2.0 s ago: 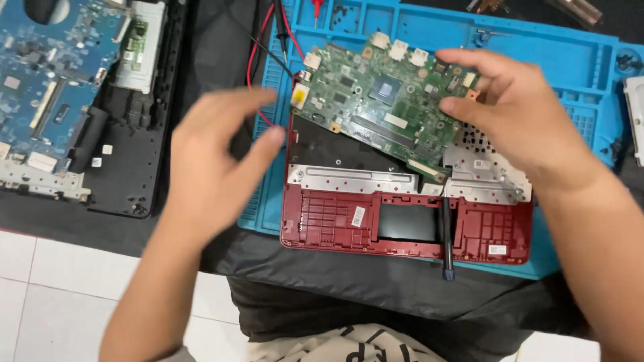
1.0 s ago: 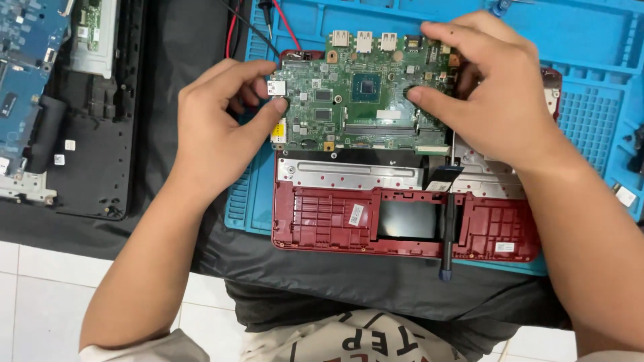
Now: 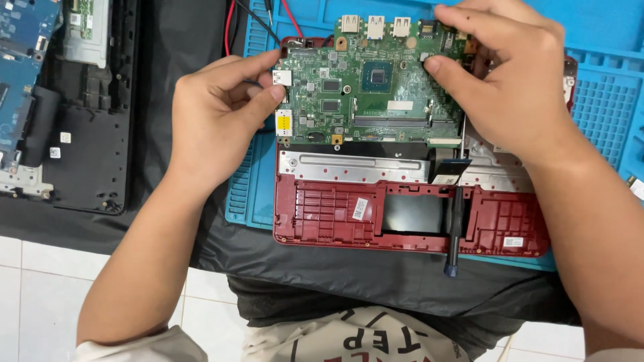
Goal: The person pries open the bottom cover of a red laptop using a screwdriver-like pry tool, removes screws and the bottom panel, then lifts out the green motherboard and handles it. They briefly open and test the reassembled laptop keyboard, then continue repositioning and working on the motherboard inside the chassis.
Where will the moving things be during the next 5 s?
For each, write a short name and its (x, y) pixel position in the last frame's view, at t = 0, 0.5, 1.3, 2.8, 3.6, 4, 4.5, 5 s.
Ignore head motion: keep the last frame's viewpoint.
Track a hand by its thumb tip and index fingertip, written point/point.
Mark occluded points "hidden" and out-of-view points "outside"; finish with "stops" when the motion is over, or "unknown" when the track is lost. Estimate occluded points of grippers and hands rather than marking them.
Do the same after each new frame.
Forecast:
green motherboard: (374, 86) (374, 99) (371, 98) (376, 98) (383, 99) (381, 100) stops
left hand: (280, 90)/(280, 55) (285, 97)/(283, 65) (284, 97)/(281, 64) (292, 100)/(288, 65) (300, 114)/(295, 97) (304, 118)/(303, 91) (333, 178)/(343, 124) (335, 183)/(343, 128)
right hand: (441, 63)/(446, 19) (428, 92)/(430, 43) (423, 96)/(434, 44) (441, 82)/(446, 48) (498, 58)/(509, 32) (477, 56)/(479, 41) (522, 47)/(516, 43) (468, 119)/(489, 118)

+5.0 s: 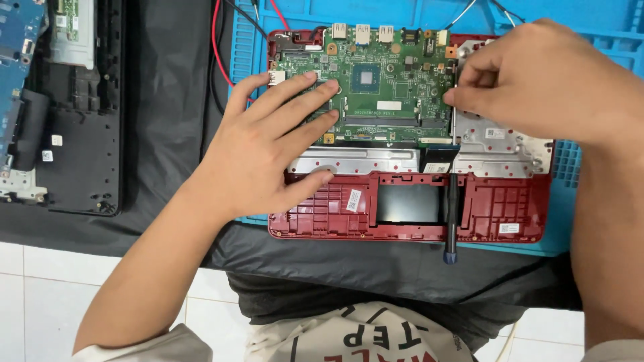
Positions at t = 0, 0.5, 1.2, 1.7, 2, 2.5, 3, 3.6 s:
black screwdriver with blue cap: (453, 185) (453, 185) (458, 187) (482, 177) (514, 175) (508, 134) (507, 153) (507, 153)
left hand: (326, 173)/(330, 117) (324, 167)/(322, 112) (314, 149)/(305, 72) (316, 146)/(296, 76) (318, 145)/(299, 69) (319, 148)/(315, 81) (315, 145)/(304, 72) (304, 135)/(292, 80)
right hand: (455, 103)/(476, 101) (457, 105)/(476, 97) (462, 98)/(476, 71) (486, 80)/(482, 48) (554, 46)/(542, 41) (539, 23)/(555, 38) (443, 119)/(441, 30) (430, 111)/(432, 25)

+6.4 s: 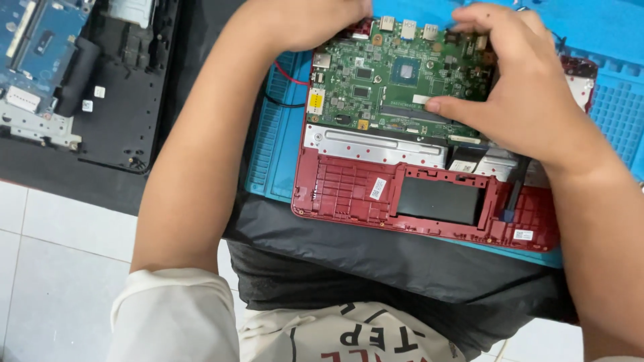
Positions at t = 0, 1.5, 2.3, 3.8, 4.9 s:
green motherboard: (401, 82) (412, 81) (427, 217) (393, 349) hidden
red Acer laptop: (441, 143) (449, 146) (462, 228) (435, 272) (482, 291)
left hand: (371, 6)/(364, 15) outside/(379, 5) (380, 118)/(374, 123) outside outside
right hand: (434, 108)/(452, 28) (463, 84)/(492, 5) (504, 226)/(569, 166) (477, 284)/(486, 256) (475, 296)/(488, 268)

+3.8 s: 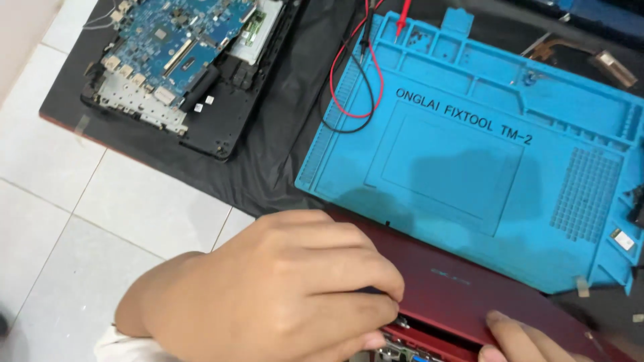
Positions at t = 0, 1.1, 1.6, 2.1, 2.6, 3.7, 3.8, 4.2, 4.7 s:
green motherboard: (411, 357) hidden (422, 344) outside (462, 203) (438, 190) (439, 190) (420, 225) hidden
red Acer laptop: (453, 297) (495, 304) (458, 295) (458, 303) (467, 159) (457, 148) (459, 147) (464, 163) (460, 167)
left hand: (376, 345)/(379, 313) outside/(361, 357) outside/(379, 308) (347, 328)/(367, 307) (380, 174)/(396, 162) (386, 177)/(396, 166) (386, 184)/(396, 171) (372, 219)/(374, 214) (365, 216)/(358, 212)
right hand: (489, 337)/(499, 314) (487, 331)/(500, 306) (480, 345)/(495, 323) outside/(565, 337) (554, 229)/(553, 188) (505, 220)/(483, 167) (483, 212)/(482, 167) (456, 246)/(463, 192) (444, 268)/(419, 230)

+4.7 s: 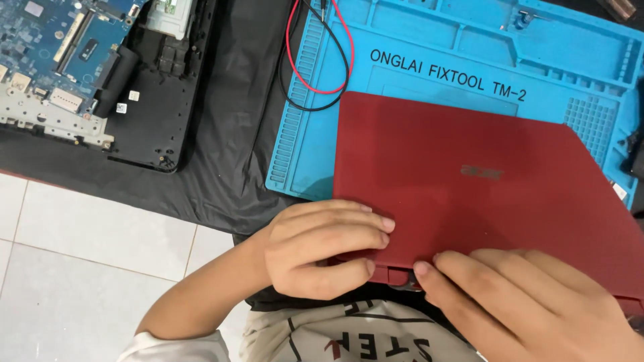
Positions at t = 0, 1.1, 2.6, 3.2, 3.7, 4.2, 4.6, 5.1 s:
red Acer laptop: (478, 191) (461, 185) (475, 181) (479, 172) (493, 170) (485, 165) stops
left hand: (368, 260)/(361, 261) (360, 244)/(350, 233) (388, 227)/(393, 187) (365, 204)/(385, 143) (379, 237)/(384, 141) (378, 259)/(382, 216) (389, 255)/(397, 242) (391, 249)/(391, 234)
right hand: (461, 304)/(430, 265) (510, 255)/(517, 205) (474, 104)/(501, 100) (493, 102)/(525, 100) (546, 99)/(575, 97) (508, 83)/(544, 95) (492, 85)/(523, 98) (483, 79)/(520, 98)

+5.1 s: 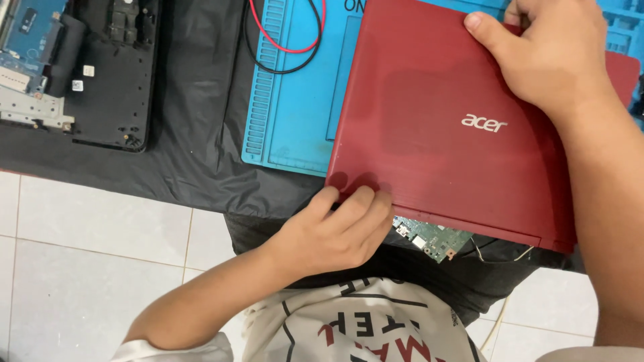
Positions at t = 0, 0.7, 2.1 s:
red Acer laptop: (473, 121) (488, 121) (497, 140)
left hand: (376, 220)/(376, 204) (368, 220)/(323, 112) (364, 225)/(361, 147)
right hand: (474, 28)/(516, 47) (544, 34)/(553, 13) unknown

